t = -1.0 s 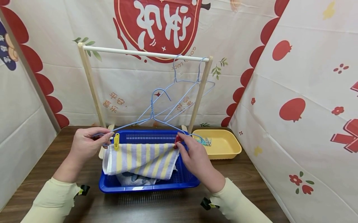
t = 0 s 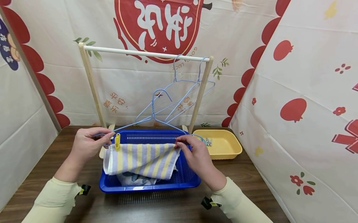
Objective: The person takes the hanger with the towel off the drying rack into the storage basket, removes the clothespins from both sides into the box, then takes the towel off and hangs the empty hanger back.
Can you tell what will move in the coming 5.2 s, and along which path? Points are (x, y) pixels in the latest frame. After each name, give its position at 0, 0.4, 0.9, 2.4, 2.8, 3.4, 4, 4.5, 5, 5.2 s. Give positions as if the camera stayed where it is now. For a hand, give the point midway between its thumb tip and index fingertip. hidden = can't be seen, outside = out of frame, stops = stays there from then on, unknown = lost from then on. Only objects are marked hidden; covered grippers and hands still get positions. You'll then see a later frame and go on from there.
red clothespin: (177, 144) (179, 146) (186, 138) (212, 134) (215, 137) (216, 146) (214, 146) stops
right hand: (182, 142) (184, 142) (193, 134) (216, 134) (222, 140) (222, 144) (221, 146) (221, 144) (219, 137) (213, 130)

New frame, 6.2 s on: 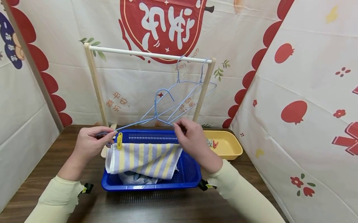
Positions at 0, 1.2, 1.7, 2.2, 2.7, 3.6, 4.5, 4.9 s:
yellow and purple striped towel: (144, 159) (138, 163) (138, 164) (137, 163) (137, 163) (143, 159) stops
yellow clothespin: (120, 141) (120, 136) (119, 139) (119, 143) (122, 134) (140, 131) (184, 115) (202, 115)
right hand: (179, 127) (120, 140) (121, 142) (121, 140) (124, 136) (141, 134) (185, 116) (204, 114)

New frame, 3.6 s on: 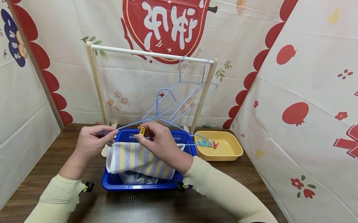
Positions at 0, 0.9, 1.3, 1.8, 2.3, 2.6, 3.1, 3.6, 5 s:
yellow clothespin: (142, 131) (187, 115) (204, 116) (210, 125) (218, 133) (221, 135) (220, 141) (220, 143) (223, 146)
right hand: (143, 134) (187, 117) (205, 114) (213, 128) (222, 136) (228, 138) (229, 142) (230, 144) (220, 120)

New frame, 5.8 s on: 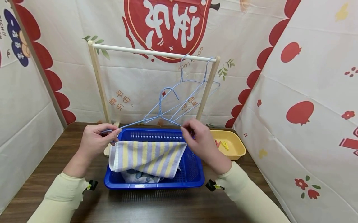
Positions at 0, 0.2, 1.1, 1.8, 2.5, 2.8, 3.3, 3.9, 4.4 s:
yellow and purple striped towel: (148, 157) (147, 157) (147, 157) (147, 157) (149, 152) (151, 149) (152, 146) (153, 144) (154, 143)
right hand: (188, 129) (175, 138) (157, 145) (159, 144) (163, 136) (166, 131) (167, 127) (169, 125) (170, 123)

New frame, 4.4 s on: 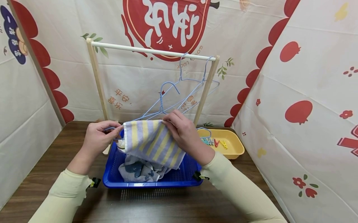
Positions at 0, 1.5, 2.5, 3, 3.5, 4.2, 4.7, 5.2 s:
yellow and purple striped towel: (153, 142) (157, 137) (162, 138) (163, 137) (165, 137) (174, 138) (176, 146) (175, 148)
right hand: (169, 122) (175, 114) (180, 111) (184, 108) (187, 106) (198, 103) (198, 109) (189, 119)

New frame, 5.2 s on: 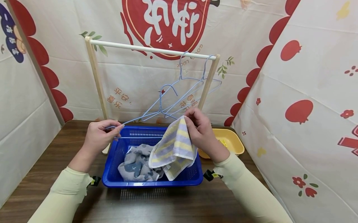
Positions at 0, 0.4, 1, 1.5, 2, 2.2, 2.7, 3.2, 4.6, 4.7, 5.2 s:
light blue wire hanger: (161, 111) (161, 112) (159, 112) (159, 112) (159, 111) (159, 111) (159, 112) (157, 111) (131, 95) (123, 90) (95, 66)
yellow and purple striped towel: (175, 148) (172, 155) (174, 164) (172, 168) (171, 170) (171, 170) (171, 169) (172, 167) stops
left hand: (128, 128) (127, 128) (127, 128) (126, 128) (126, 128) (126, 128) (125, 129) (122, 129) (93, 123) (86, 120) (60, 108)
right hand: (189, 119) (182, 129) (176, 148) (175, 157) (172, 161) (172, 162) (174, 161) (184, 151) (188, 149) stops

